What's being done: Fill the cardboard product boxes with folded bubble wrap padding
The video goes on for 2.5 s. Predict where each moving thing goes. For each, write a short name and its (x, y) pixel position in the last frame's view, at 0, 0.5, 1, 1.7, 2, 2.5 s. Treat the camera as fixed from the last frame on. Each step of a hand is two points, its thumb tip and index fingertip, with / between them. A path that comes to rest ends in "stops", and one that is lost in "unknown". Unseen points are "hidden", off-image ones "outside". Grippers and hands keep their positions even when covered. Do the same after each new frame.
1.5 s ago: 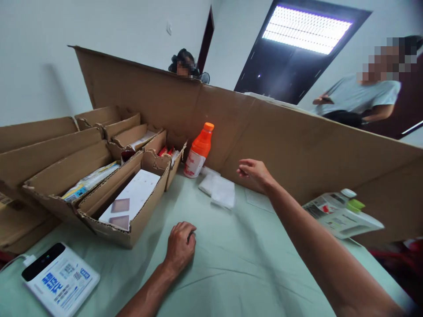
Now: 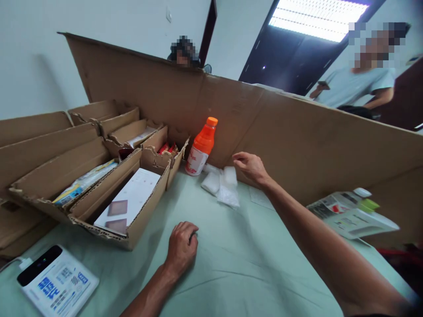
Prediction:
small bubble wrap piece: (229, 176) hidden hidden (242, 188) stops
bubble wrap pouch: (139, 137) (137, 138) (133, 136) (226, 174) (227, 176) (228, 177)
rolled bubble wrap piece: (94, 176) (94, 176) (94, 176) (94, 176) (94, 176) (79, 171)
right hand: (234, 161)/(229, 159) (140, 131)/(141, 130) (142, 132)/(140, 131) (235, 165)/(240, 168) (154, 147)/(150, 144) (96, 158)/(95, 156)

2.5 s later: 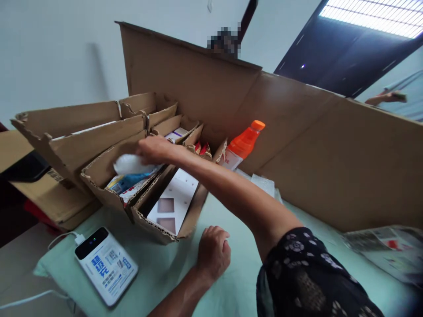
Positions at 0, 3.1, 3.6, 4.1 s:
rolled bubble wrap piece: (131, 165) (251, 181) stops
right hand: (146, 154)/(147, 152) (217, 215)/(213, 207) (217, 214)/(213, 207) (223, 212)/(224, 198)

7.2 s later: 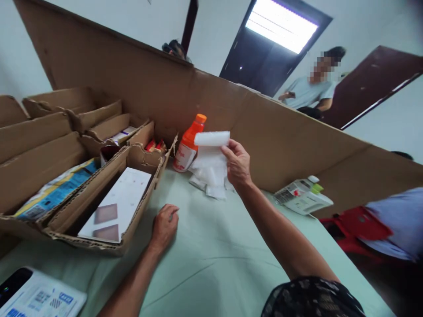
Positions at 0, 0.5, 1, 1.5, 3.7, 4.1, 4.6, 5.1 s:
cardboard box with white product carton: (111, 203) (111, 203) (111, 203) (111, 203) (228, 215) (221, 205) (213, 204) (219, 210)
curled bubble wrap pouch: (211, 139) (206, 153) (202, 160) (202, 161) (202, 161) (202, 161) (215, 151) (305, 254)
small bubble wrap roll: (198, 181) (198, 181) (198, 181) (182, 187) hidden hidden hidden hidden
left hand: (174, 213)/(180, 211) (175, 213)/(179, 212) (174, 213)/(180, 211) (169, 210)/(175, 208) (192, 230)/(177, 219) (189, 225)/(178, 215) (184, 224)/(174, 215) (187, 228)/(167, 210)
right hand: (222, 146)/(223, 140) (218, 161)/(218, 153) (201, 169)/(198, 164) (180, 196)/(173, 191) (235, 249)/(231, 224) (247, 206)/(240, 206) (228, 156)/(225, 155) (332, 276)/(321, 275)

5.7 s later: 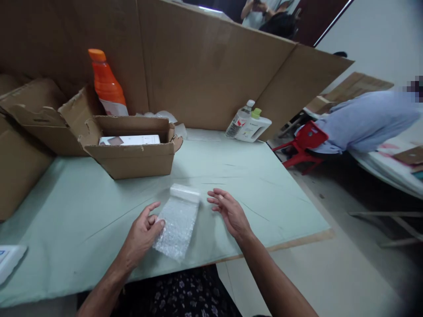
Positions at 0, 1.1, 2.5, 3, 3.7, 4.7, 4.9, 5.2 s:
curled bubble wrap pouch: (177, 222) (193, 207) (182, 215) (183, 225) (188, 212) (184, 223) (183, 225) (185, 208)
left hand: (167, 219)/(161, 202) (178, 206)/(178, 204) (168, 230)/(173, 219) (169, 235)/(176, 219) (170, 230)/(168, 218) (172, 228)/(179, 218) (174, 231)/(181, 223) (166, 209)/(170, 202)
right hand: (218, 195)/(213, 193) (215, 218)/(210, 212) (195, 228)/(191, 218) (191, 233)/(186, 226) (193, 221)/(190, 210) (182, 238)/(183, 202) (183, 228)/(179, 212) (192, 200)/(191, 195)

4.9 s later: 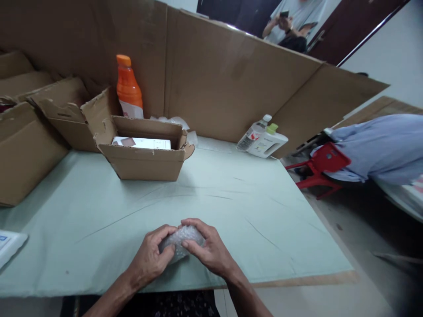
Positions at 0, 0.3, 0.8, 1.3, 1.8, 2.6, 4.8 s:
cardboard box with white product carton: (143, 150) (143, 150) (143, 150) (143, 150) (143, 150) (149, 154) (295, 162)
curled bubble wrap pouch: (183, 240) (188, 222) (181, 138) (178, 143) (175, 147) (180, 152) hidden
left hand: (173, 243)/(181, 236) (167, 219)/(172, 211) (158, 190)/(162, 188) (159, 191)/(164, 189) (159, 190)/(164, 188) (133, 172)/(121, 157) (200, 216)/(208, 209)
right hand: (183, 243)/(181, 223) (197, 213)/(196, 207) (184, 133)/(187, 129) (177, 143)/(175, 141) (179, 149)/(175, 153) (184, 170)/(185, 165) (277, 194)/(283, 190)

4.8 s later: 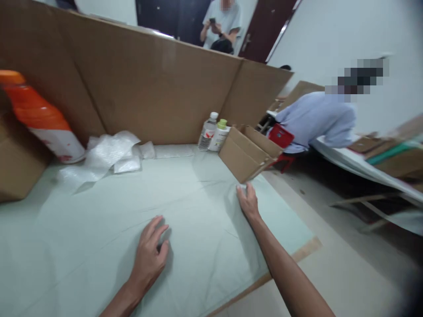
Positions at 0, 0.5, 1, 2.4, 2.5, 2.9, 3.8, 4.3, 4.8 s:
cardboard box with red snack packets: (20, 158) (20, 158) (0, 154) (58, 193) (58, 193) (53, 198) (106, 228) (84, 236) (68, 236)
long bubble wrap sheet: (106, 155) (106, 155) (106, 155) (106, 155) (106, 155) (106, 155) (105, 158) (145, 177) (155, 203)
left hand: (162, 237)/(169, 226) (69, 211)/(72, 196) outside outside outside outside (50, 284)/(50, 278) (44, 289)/(41, 282) (22, 298)/(17, 281)
right hand: (237, 185)/(243, 178) (137, 246)/(128, 230) (135, 247)/(124, 232) (129, 235)/(122, 230) (129, 236)/(122, 230) (99, 189)/(99, 169) (116, 165)/(112, 160) (173, 190)/(168, 192) (165, 230)/(158, 217)

